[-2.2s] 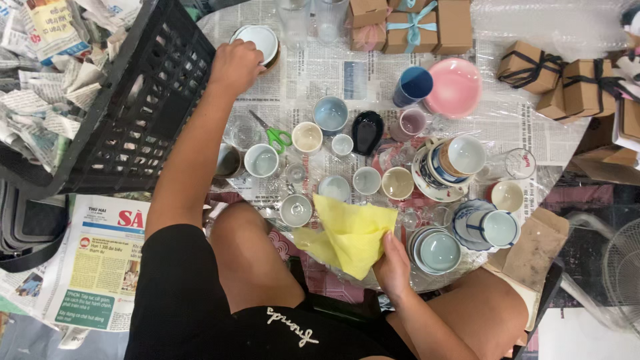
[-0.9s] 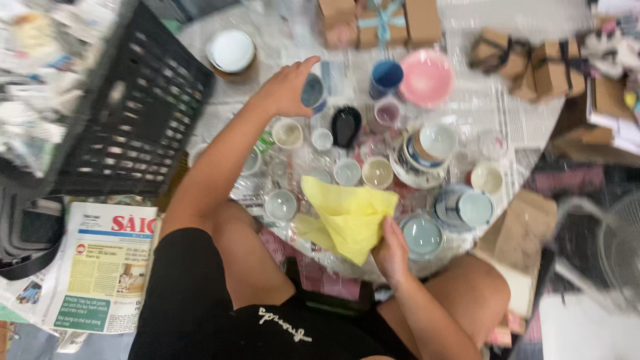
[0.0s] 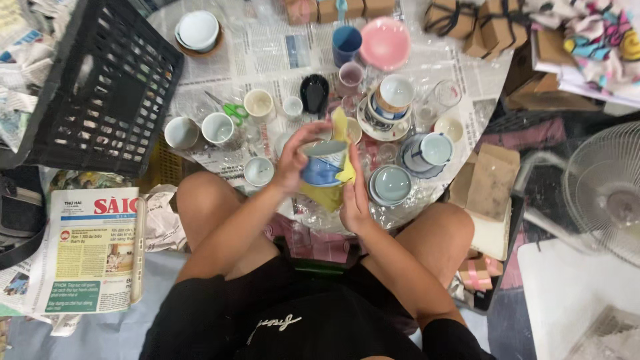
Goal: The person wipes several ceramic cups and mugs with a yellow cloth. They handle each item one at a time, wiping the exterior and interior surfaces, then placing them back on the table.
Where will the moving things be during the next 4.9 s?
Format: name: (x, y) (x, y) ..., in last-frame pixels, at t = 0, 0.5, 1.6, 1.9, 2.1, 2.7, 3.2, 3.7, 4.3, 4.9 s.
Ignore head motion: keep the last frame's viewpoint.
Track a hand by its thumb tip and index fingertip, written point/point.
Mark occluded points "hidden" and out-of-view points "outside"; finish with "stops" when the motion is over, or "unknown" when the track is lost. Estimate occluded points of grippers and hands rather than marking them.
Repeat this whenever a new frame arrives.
yellow cloth: (343, 165) (351, 169) (327, 167) (332, 162) (333, 159) (339, 154) (341, 154) (348, 173) (339, 151) (339, 157)
blue patterned ceramic mug: (324, 163) (324, 174) (311, 175) (312, 173) (314, 173) (313, 171) (322, 169) (330, 168) (320, 170) (323, 167)
left hand: (299, 157)/(322, 123) (318, 192)/(307, 148) (303, 157)/(317, 154) (310, 173)/(316, 149) (317, 188)/(311, 151) (305, 165)/(319, 148) (336, 197)/(321, 144) (320, 186)/(316, 145) (315, 179)/(320, 150) (327, 189)/(334, 165)
right hand: (350, 181)/(356, 149) (355, 179)/(361, 153) (311, 207)/(314, 194) (312, 198)/(315, 191) (318, 195)/(317, 186) (321, 195)/(327, 189) (337, 186)/(337, 184) (341, 186)/(336, 179) (339, 186)/(327, 182) (342, 182)/(332, 180)

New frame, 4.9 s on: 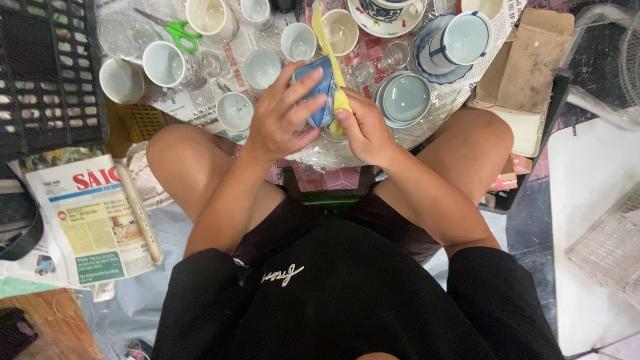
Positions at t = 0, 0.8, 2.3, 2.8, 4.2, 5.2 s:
yellow cloth: (335, 75) (367, 100) (342, 66) (390, 87) (330, 107) (368, 93)
blue patterned ceramic mug: (316, 92) (349, 97) (323, 97) (319, 99) (315, 121) (340, 113)
left hand: (325, 121)/(325, 91) (312, 281)/(303, 286) (333, 137)/(308, 74) (321, 134)/(307, 64) (304, 114)/(334, 93) (339, 147)/(328, 94)
right hand: (341, 109)/(330, 107) (376, 100)/(357, 99) (349, 123)/(342, 117) (438, 74)/(391, 52) (344, 134)/(334, 77) (370, 150)/(349, 70)

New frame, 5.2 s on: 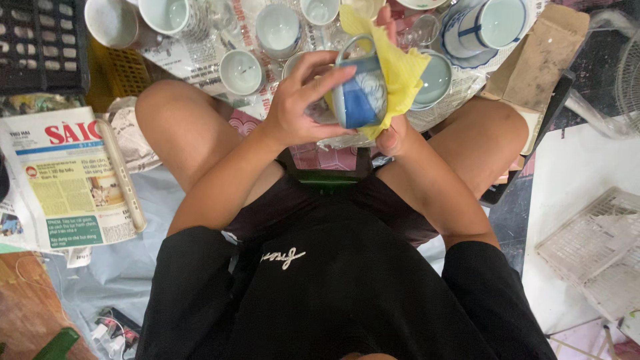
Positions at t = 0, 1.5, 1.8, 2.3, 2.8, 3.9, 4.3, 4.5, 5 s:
yellow cloth: (394, 72) (350, 53) (350, 53) (336, 70) (363, 74) (346, 86) (363, 78) (360, 78) (383, 55)
blue patterned ceramic mug: (360, 92) (325, 73) (320, 76) (314, 65) (339, 65) (330, 95) (349, 94) (347, 101) (355, 88)
left hand: (353, 130)/(352, 69) (298, 69)/(329, 67) (290, 74)/(328, 64) (300, 65)/(338, 72) (340, 98)/(324, 32) (320, 82)/(339, 72) (347, 124)/(347, 62) (346, 132)/(356, 73) (355, 129)/(334, 45)
right hand: (392, 137)/(373, 43) (357, 112)/(352, 69) (354, 138)/(359, 92) (366, 118)/(362, 107) (345, 107)/(347, 89) (325, 135)/(329, 102) (392, 98)/(338, 81) (384, 93)/(337, 85) (389, 93)/(357, 81)

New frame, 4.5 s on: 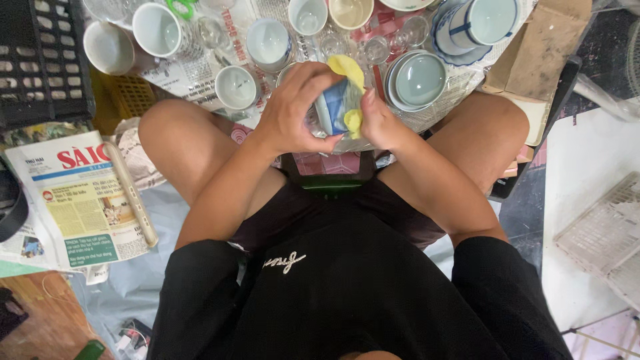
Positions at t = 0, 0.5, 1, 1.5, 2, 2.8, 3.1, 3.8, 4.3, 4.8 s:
yellow cloth: (350, 80) (368, 56) (347, 86) (348, 59) (337, 56) (360, 94) (356, 92) (332, 79) (306, 52) (310, 50)
blue patterned ceramic mug: (337, 104) (341, 91) (329, 100) (339, 97) (328, 92) (335, 99) (337, 100) (302, 106) (335, 107) (330, 103)
left hand: (338, 135)/(340, 77) (344, 131)/(313, 52) (333, 126)/(326, 59) (335, 128)/(345, 104) (327, 128)/(312, 59) (335, 118)/(341, 88) (333, 124)/(339, 82) (273, 99)/(323, 91) (322, 127)/(331, 82) (321, 131)/(330, 76)
right hand: (373, 94)/(329, 89) (377, 94)/(347, 84) (361, 125)/(324, 95) (369, 102)/(344, 91) (358, 122)/(336, 103) (368, 132)/(352, 121) (365, 112)/(357, 113) (322, 143)/(318, 125) (334, 143)/(354, 55) (330, 138)/(348, 53)

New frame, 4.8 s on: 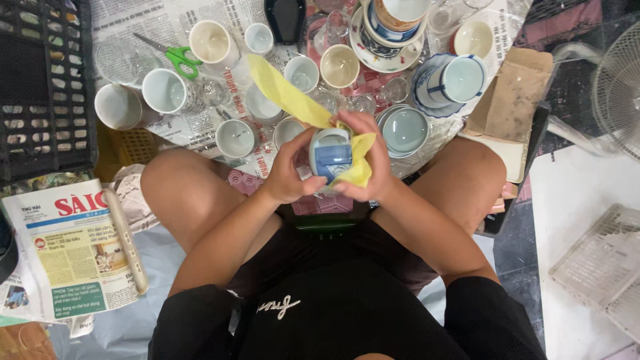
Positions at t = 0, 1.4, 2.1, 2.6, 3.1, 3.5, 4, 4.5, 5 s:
yellow cloth: (315, 112) (308, 114) (318, 134) (324, 133) (326, 117) (370, 121) (327, 176) (288, 156) (345, 128)
blue patterned ceramic mug: (332, 155) (336, 159) (350, 162) (357, 165) (333, 150) (324, 140) (326, 139) (269, 132) (298, 140)
left hand: (324, 180)/(331, 130) (317, 172)/(336, 138) (341, 190)/(343, 139) (348, 190)/(348, 138) (335, 184)/(321, 114) (324, 173)/(311, 102) (319, 134)/(325, 108) (252, 142)/(281, 116) (286, 190)/(253, 131)
right hand: (332, 187)/(348, 114) (351, 212)/(348, 110) (401, 159)/(379, 85) (412, 133)/(372, 76) (346, 193)/(346, 104) (379, 152)/(378, 130) (319, 206)/(337, 167) (278, 171)/(278, 150) (323, 149)/(319, 144)

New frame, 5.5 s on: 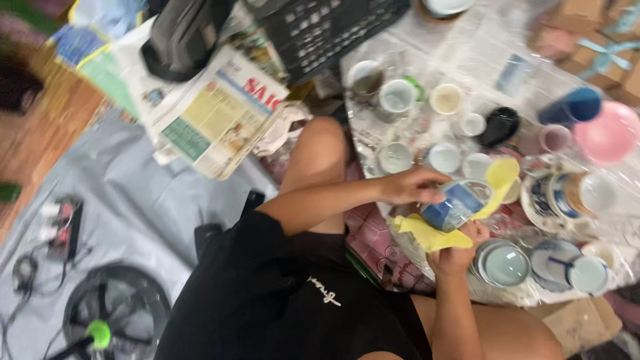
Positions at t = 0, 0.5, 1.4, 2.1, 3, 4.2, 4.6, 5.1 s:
yellow cloth: (450, 232) (473, 234) (508, 231) (501, 228) (494, 232) (547, 237) (548, 233) (525, 235)
blue patterned ceramic mug: (452, 205) (475, 219) (491, 218) (498, 212) (481, 207) (479, 205) (488, 183) (503, 226)
left hand: (442, 200)/(456, 190) (485, 255)/(502, 200) (477, 247)/(500, 199) (474, 226)/(512, 225) (458, 183)/(479, 197) (460, 180)/(486, 194) (460, 196)/(495, 179) (490, 245)/(530, 198)
right hand: (429, 223)/(443, 216) (469, 249)/(472, 238) (507, 257)/(489, 232) (506, 243)/(481, 235) (487, 234)/(508, 228) (549, 250)/(550, 223) (554, 243)/(542, 206) (543, 253)/(544, 220)

